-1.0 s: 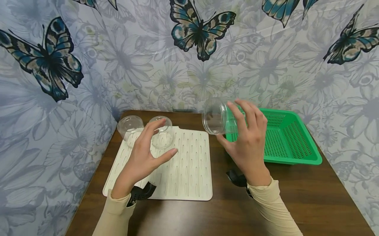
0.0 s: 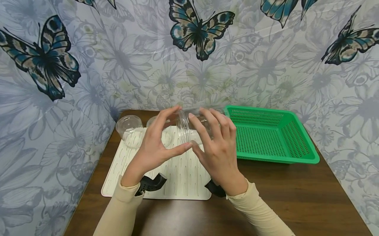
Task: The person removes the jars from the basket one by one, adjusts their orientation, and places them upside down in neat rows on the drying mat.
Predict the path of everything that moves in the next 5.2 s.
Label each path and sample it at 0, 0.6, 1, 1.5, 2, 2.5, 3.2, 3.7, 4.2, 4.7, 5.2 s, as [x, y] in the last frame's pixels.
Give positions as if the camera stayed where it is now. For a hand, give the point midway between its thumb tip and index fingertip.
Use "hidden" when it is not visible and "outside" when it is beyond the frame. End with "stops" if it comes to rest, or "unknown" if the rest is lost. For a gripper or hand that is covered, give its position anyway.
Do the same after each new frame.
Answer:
clear plastic jar: [204, 125] [201, 126] [199, 127] [201, 132] [200, 134] [204, 131] [206, 127] [205, 127] [201, 124] [193, 130] [189, 133]
left hand: [185, 126] [182, 126] [179, 128] [179, 132] [178, 133] [165, 133] [139, 165] [133, 176] stops
right hand: [191, 128] [190, 132] [207, 129] [219, 128] [215, 131] [219, 128] [221, 125] [221, 125] [208, 121] [192, 124] [185, 128]

